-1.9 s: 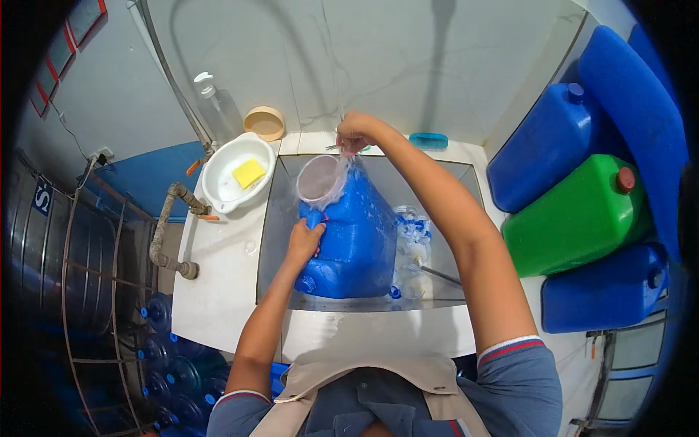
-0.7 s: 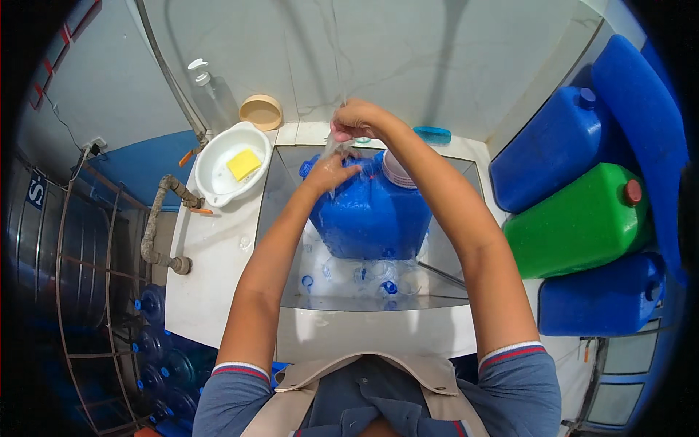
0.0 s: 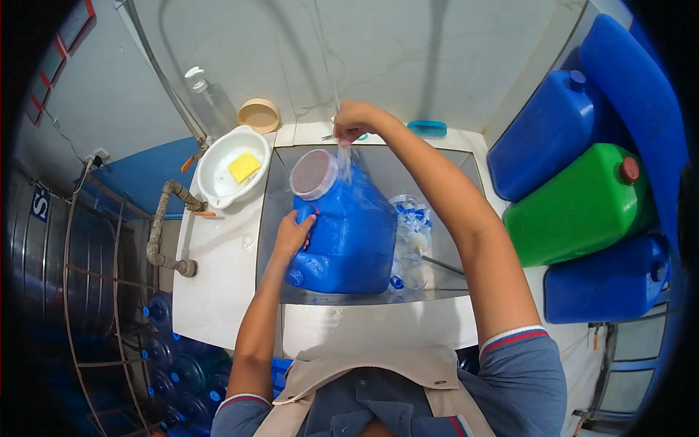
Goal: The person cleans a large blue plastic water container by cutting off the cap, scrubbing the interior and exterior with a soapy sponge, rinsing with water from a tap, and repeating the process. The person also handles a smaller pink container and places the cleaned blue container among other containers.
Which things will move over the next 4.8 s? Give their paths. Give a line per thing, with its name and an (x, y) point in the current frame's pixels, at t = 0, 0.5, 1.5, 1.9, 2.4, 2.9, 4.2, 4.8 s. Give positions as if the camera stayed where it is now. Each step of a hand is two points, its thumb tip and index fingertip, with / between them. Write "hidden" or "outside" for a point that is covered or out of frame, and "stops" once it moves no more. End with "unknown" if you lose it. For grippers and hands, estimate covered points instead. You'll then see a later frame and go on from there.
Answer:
large blue plastic water container: (344, 232) (378, 208) (407, 247) (421, 259) stops
small blue screw cap: (295, 277) (316, 172) (353, 250) (361, 262) (347, 176) (362, 203) (306, 204) (308, 236)
scissors with mint-green handles: (346, 135) (346, 135) (346, 135) (346, 135) (346, 135) (353, 122) (348, 280) (337, 364)
round pink lid: (313, 175) (417, 167) (470, 252) (488, 263) stops
left hand: (314, 214)/(308, 220) (371, 173)/(365, 161) (359, 264)/(354, 235) (371, 270)/(357, 259) (349, 162)/(349, 166) (367, 197)/(364, 199) (315, 208)/(311, 199) (318, 243)/(317, 232)
right hand: (341, 132)/(338, 136) (342, 120)/(341, 125) (395, 264)/(413, 250) (426, 267)/(434, 270) (331, 145)/(329, 152) (359, 141)/(359, 136) (328, 230)/(327, 260) (329, 242)/(330, 225)

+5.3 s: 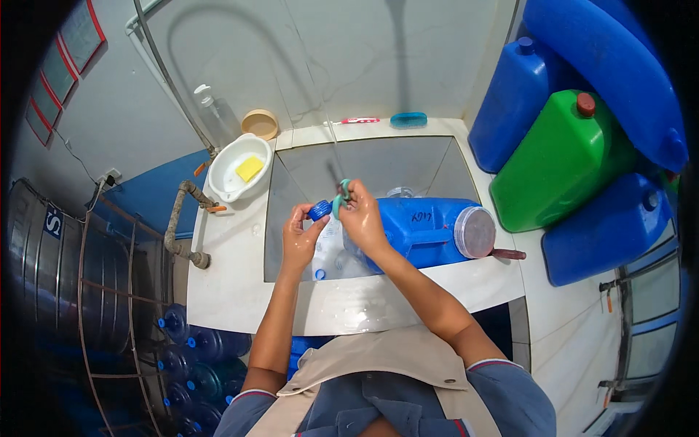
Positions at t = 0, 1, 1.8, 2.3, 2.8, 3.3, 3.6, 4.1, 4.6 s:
small blue screw cap: (320, 210) (325, 210) (327, 200) (312, 188) (330, 193) (316, 187) (324, 193) stops
scissors with mint-green handles: (341, 190) (334, 191) (358, 165) (343, 216) (347, 197) (347, 213) (349, 207) (356, 219) (338, 227)
left hand: (326, 219)/(320, 213) (331, 213)/(326, 208) (334, 204)/(326, 197) (319, 195)/(313, 188) (334, 202)/(327, 193) (319, 197)/(315, 189) (327, 204)/(323, 193) (322, 201)/(319, 193) (323, 204)/(319, 198)
right hand: (336, 203)/(341, 193) (340, 202)/(343, 189) (359, 176)/(366, 164) (342, 210)/(343, 242) (350, 192)/(345, 223) (352, 203)/(349, 235) (355, 198)/(350, 231) (362, 208)/(355, 242) (330, 229)/(336, 253)

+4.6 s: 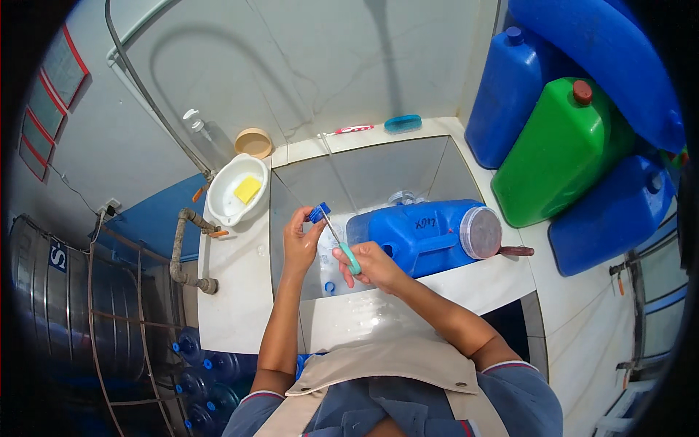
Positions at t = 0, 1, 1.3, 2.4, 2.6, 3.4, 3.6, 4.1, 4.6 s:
large blue plastic water container: (422, 235) (422, 235) (422, 235) (338, 261) stops
small blue screw cap: (319, 213) (315, 210) (255, 251) (252, 259) stops
scissors with mint-green handles: (342, 247) (347, 191) (458, 170) (350, 227) (379, 252) (384, 256) (341, 228) (406, 256) (332, 210)
round pink lid: (482, 232) (482, 232) (482, 232) (364, 259) (361, 260) (363, 259) (359, 262) (367, 260) (362, 262)
left hand: (324, 222)/(320, 217) (320, 216)/(315, 204) (255, 246)/(252, 244) (345, 247)/(341, 235) (347, 241)/(347, 229) (346, 243)/(344, 232) (355, 274)/(336, 266) (377, 253)/(363, 229) (348, 252)/(338, 266)
right hand: (334, 249)/(343, 271) (350, 199)/(356, 193) (454, 176)/(463, 176) (349, 234)/(356, 225) (370, 249)/(376, 235) (371, 255)/(379, 241) (335, 237)/(343, 229) (390, 252)/(393, 235) (328, 213)/(326, 225)

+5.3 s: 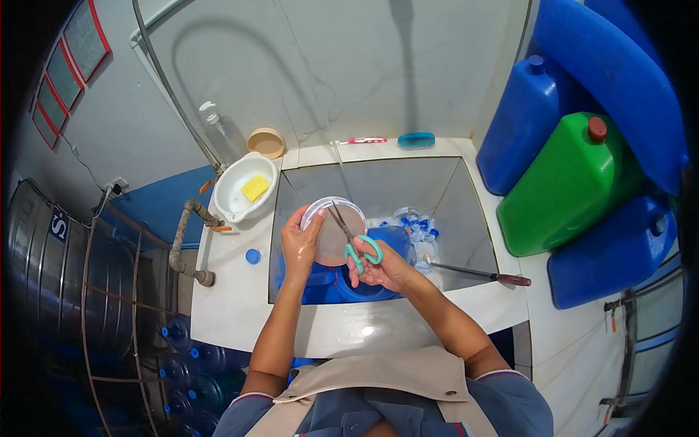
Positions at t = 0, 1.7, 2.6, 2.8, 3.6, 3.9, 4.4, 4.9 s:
scissors with mint-green handles: (354, 240) (365, 171) (339, 150) stops
round pink lid: (333, 231) (276, 202) (305, 218) (287, 224) (288, 190) (294, 197) (284, 209) (246, 269)
yellow and green sponge: (255, 188) (255, 188) (245, 188) (247, 196) (306, 193) (318, 176) (287, 200) (255, 193)
left hand: (320, 210)/(318, 208) (267, 211)/(268, 208) (307, 199)/(313, 196) (293, 218)/(290, 205) (286, 194)/(295, 180) (264, 194)/(287, 182) (261, 196)/(285, 189) (254, 256)/(228, 249)
right hand: (357, 234)/(352, 264) (366, 174)/(373, 167) (248, 195)/(249, 184) (248, 197)/(241, 189) (310, 195)/(308, 186) (308, 172)/(309, 168) (291, 207)/(289, 197) (260, 200)/(260, 194)

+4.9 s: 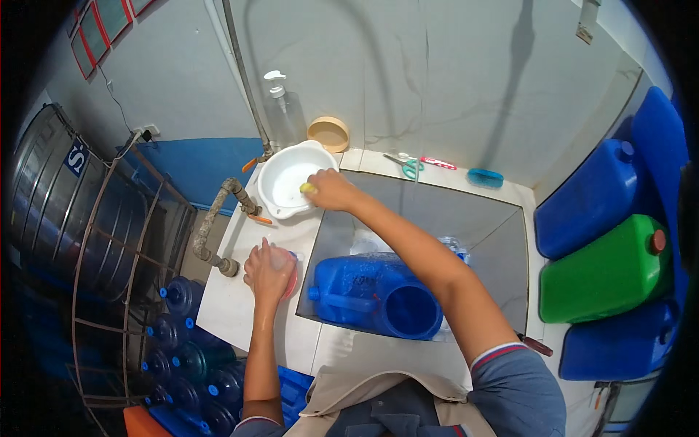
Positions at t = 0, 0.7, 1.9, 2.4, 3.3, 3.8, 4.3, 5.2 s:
yellow and green sponge: (308, 189) (414, 212) (442, 311) (406, 281) (446, 266) (435, 244) (393, 205) (397, 197)
white plastic basin: (297, 179) (386, 185) (392, 177) (401, 182) (397, 176) (393, 194) (401, 205) (397, 201)
left hand: (291, 259)/(261, 242) (363, 209)/(366, 203) (369, 197)/(371, 194) (377, 203)/(377, 194) (372, 202)/(373, 192) (368, 216)/(368, 211) (381, 229)/(381, 220) (376, 225)/(378, 216)
right hand: (311, 198)/(313, 191) (410, 226)/(413, 214) (428, 314)/(432, 302) (403, 273)/(403, 268) (437, 268)/(432, 264) (427, 242)/(423, 241) (391, 214)/(386, 207) (392, 219)/(383, 203)

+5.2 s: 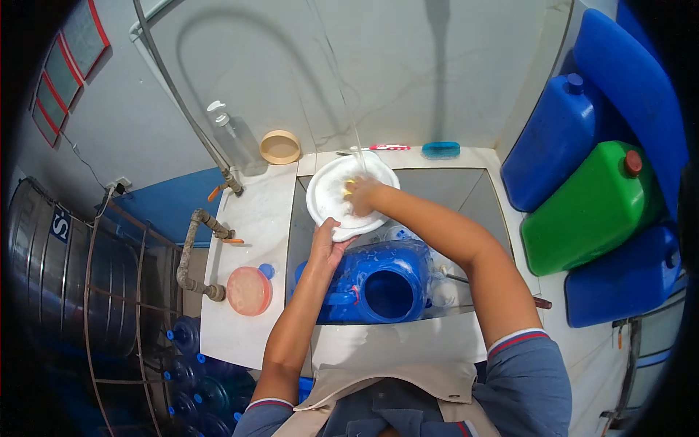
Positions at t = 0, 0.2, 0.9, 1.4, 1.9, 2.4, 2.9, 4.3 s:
large blue plastic water container: (366, 282) (366, 282) (366, 282) (366, 282) (366, 282) (366, 282) (366, 282) (388, 262)
yellow and green sponge: (349, 190) (349, 187) (349, 174) (350, 164) (347, 163) (350, 170) (346, 160) (417, 214)
white plastic basin: (352, 194) (352, 195) (346, 198) (344, 194) (344, 193) (343, 193) (345, 192) (263, 192)
left hand: (338, 222)/(340, 213) (337, 223)/(339, 214) (336, 224)/(335, 213) (335, 218)/(334, 207) (334, 218)/(333, 209) (335, 218)/(336, 208) (334, 218)/(334, 208) (286, 224)/(274, 216)
right hand: (355, 213)/(344, 200) (359, 214)/(348, 206) (357, 179)/(342, 176) (346, 166)/(337, 165) (345, 162)/(342, 161) (351, 167)/(348, 168) (343, 149)/(340, 147) (418, 214)/(404, 214)

